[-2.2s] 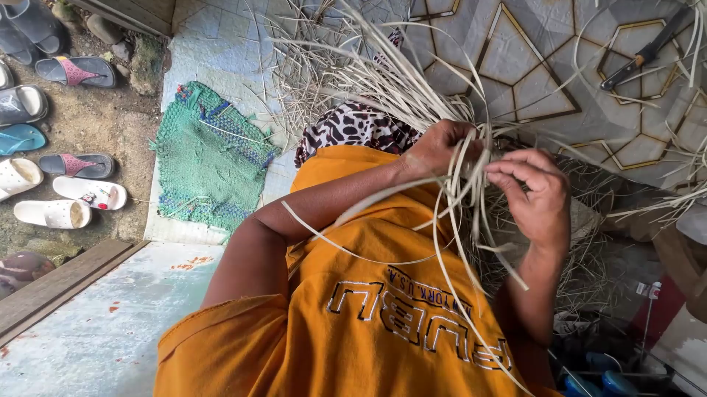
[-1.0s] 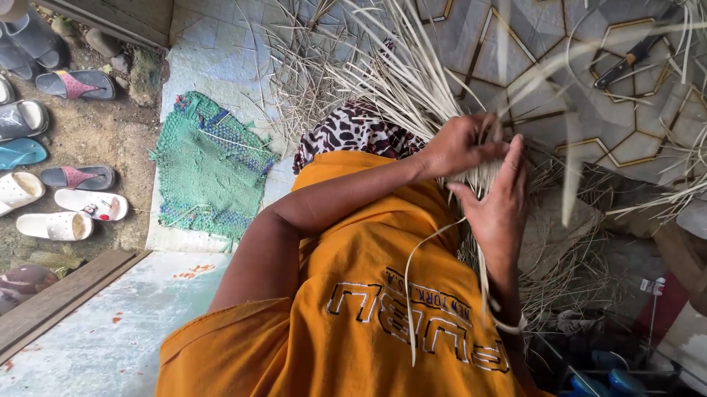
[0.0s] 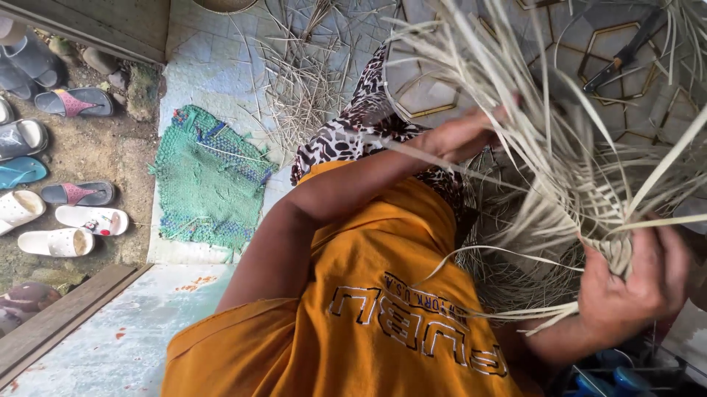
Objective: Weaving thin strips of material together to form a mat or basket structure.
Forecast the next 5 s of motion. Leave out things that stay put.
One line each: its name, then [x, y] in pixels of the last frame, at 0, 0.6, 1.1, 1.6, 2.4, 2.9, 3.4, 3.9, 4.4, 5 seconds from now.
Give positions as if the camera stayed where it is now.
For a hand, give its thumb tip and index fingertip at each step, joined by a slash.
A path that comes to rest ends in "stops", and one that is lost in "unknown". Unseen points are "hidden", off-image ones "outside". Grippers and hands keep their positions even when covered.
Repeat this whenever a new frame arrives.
partly woven straw piece with loose strips: [580, 193] [501, 98] [497, 91] [493, 98] [493, 96] [494, 92] [495, 87] [511, 82] [509, 82] [526, 82]
left hand: [510, 112]/[519, 88] [408, 41]/[410, 32] [477, 126]/[477, 113] [475, 131]/[452, 132] [468, 131]/[470, 122] [469, 138]/[461, 127] [470, 128]/[461, 109] [492, 109]/[480, 112] [499, 107]/[475, 119] [491, 117]/[491, 124]
right hand: [591, 224]/[636, 209] [493, 132]/[513, 112] [479, 124]/[509, 103] [467, 129]/[496, 115] [487, 127]/[491, 119] [475, 126]/[466, 117] [479, 125]/[479, 120] [493, 118]/[497, 115] [500, 124]/[535, 86] [445, 133]/[439, 132]

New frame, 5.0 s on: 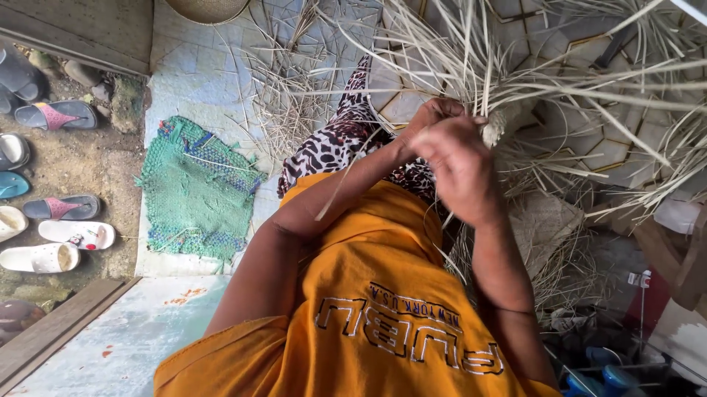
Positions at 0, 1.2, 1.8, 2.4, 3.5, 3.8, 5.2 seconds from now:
partly woven straw piece with loose strips: [497, 97] [476, 107] [466, 104] [483, 106] [482, 105] [483, 105] [477, 106]
left hand: [468, 129]/[468, 136] [472, 130]/[460, 136] [454, 128]/[454, 126] [462, 129]/[464, 133] [463, 131]/[473, 129] [463, 132]/[474, 128] [463, 140]/[466, 141]
right hand: [421, 147]/[416, 147] [456, 112]/[458, 105] [465, 102]/[471, 105] [477, 141]/[491, 120] [491, 139]/[485, 116] [486, 127]/[487, 120] [463, 131]/[474, 128]

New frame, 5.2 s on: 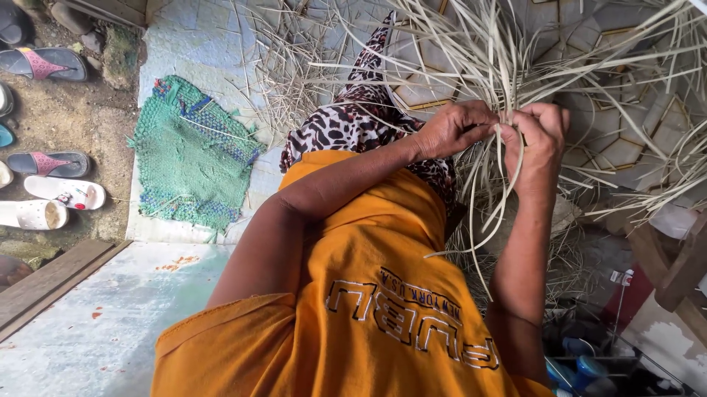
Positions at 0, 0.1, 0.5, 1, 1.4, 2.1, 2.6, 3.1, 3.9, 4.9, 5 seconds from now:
partly woven straw piece with loose strips: [514, 94] [513, 94] [518, 95] [521, 98] [514, 93] [515, 102] [519, 98] [505, 85] [498, 78] [502, 78] [505, 78]
left hand: [493, 129]/[495, 130] [491, 128]/[492, 132] [486, 129]/[488, 130] [488, 129]/[495, 125] [482, 137]/[491, 136] [484, 140]/[489, 141] [479, 137]/[487, 137] [469, 125]/[478, 124] [461, 123]/[457, 123] [476, 110]/[468, 107] [481, 119]/[480, 104]
right hand: [496, 119]/[507, 116] [498, 120]/[505, 122] [494, 135]/[496, 133] [499, 138]/[493, 139] [502, 131]/[498, 130] [490, 139]/[500, 136] [488, 143]/[485, 146] [481, 127]/[480, 125] [478, 106]/[482, 101] [477, 131]/[472, 138] [470, 135]/[468, 133]

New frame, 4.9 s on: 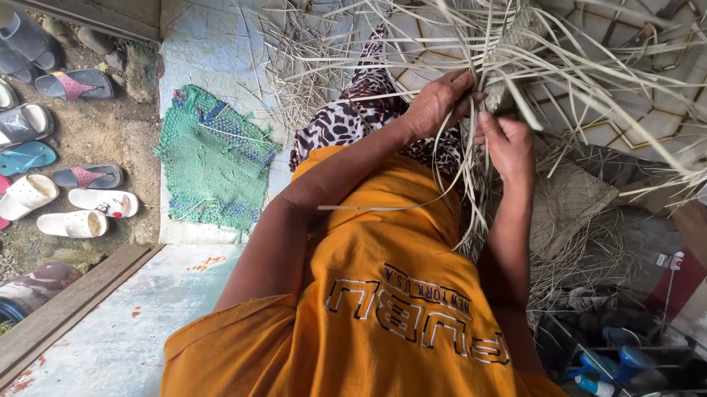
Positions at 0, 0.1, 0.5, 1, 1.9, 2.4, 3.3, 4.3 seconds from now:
partly woven straw piece with loose strips: [506, 61] [509, 60] [508, 69] [507, 62] [510, 48] [510, 50] [504, 34] [502, 47]
left hand: [479, 96]/[470, 94] [485, 106]/[484, 90] [453, 4]/[448, 35] [458, 115]/[464, 107] [472, 95]/[462, 102] [479, 106]/[470, 104] [493, 72]/[484, 74] [483, 83]/[472, 91]
right hand: [482, 118]/[478, 126] [476, 123]/[474, 121] [471, 133]/[470, 133] [488, 117]/[481, 127] [493, 95]/[490, 85] [494, 93]/[491, 105] [499, 65]/[511, 67] [510, 72]/[501, 58]

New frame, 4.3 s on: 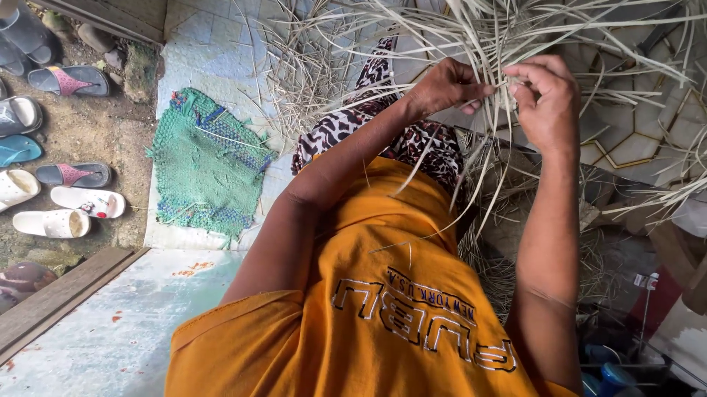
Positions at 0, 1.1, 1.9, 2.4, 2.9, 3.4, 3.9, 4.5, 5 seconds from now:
partly woven straw piece with loose strips: [508, 61] [503, 53] [508, 58] [510, 64] [505, 67] [507, 67] [513, 67] [513, 68] [519, 72]
left hand: [489, 94]/[478, 102] [488, 96]/[493, 98] [485, 105]/[487, 108] [479, 106]/[483, 106] [478, 114]/[483, 112] [476, 115]/[478, 111] [476, 112]/[479, 117] [481, 115]/[475, 115] [490, 117]/[480, 123]
right hand: [515, 85]/[507, 71] [496, 92]/[499, 71] [500, 94]/[502, 84] [489, 114]/[485, 117] [491, 107]/[493, 96] [491, 111]/[490, 108] [485, 118]/[480, 117] [501, 100]/[503, 105] [493, 116]/[496, 116]

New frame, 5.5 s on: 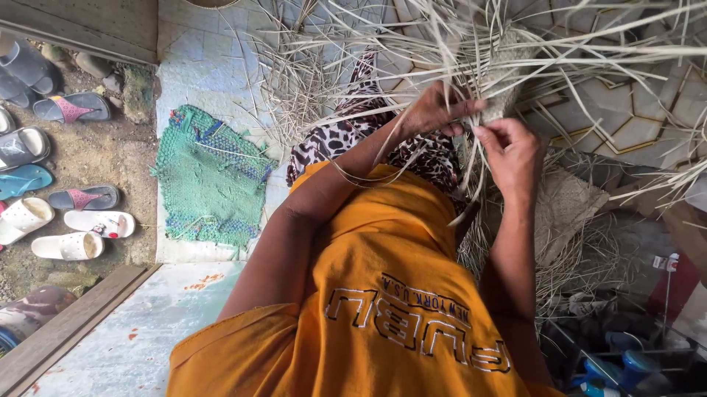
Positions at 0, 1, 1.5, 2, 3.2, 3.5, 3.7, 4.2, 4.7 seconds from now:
black-handled knife: hidden hidden hidden hidden hidden [644, 35] [642, 37] [662, 116] outside
left hand: [481, 106]/[469, 118] [472, 120]/[471, 115] [451, 114]/[462, 98] [458, 109]/[464, 106] [448, 106]/[449, 102] [451, 113]/[454, 107] [451, 111]/[454, 106] [451, 112]/[454, 106] [451, 114]/[452, 113]
right hand: [478, 127]/[491, 127] [470, 126]/[472, 136] [476, 121]/[473, 129] [473, 121]/[471, 128] [626, 77]/[616, 78] [621, 73]/[637, 62] [614, 66]/[622, 73] [649, 137]/[646, 143] outside

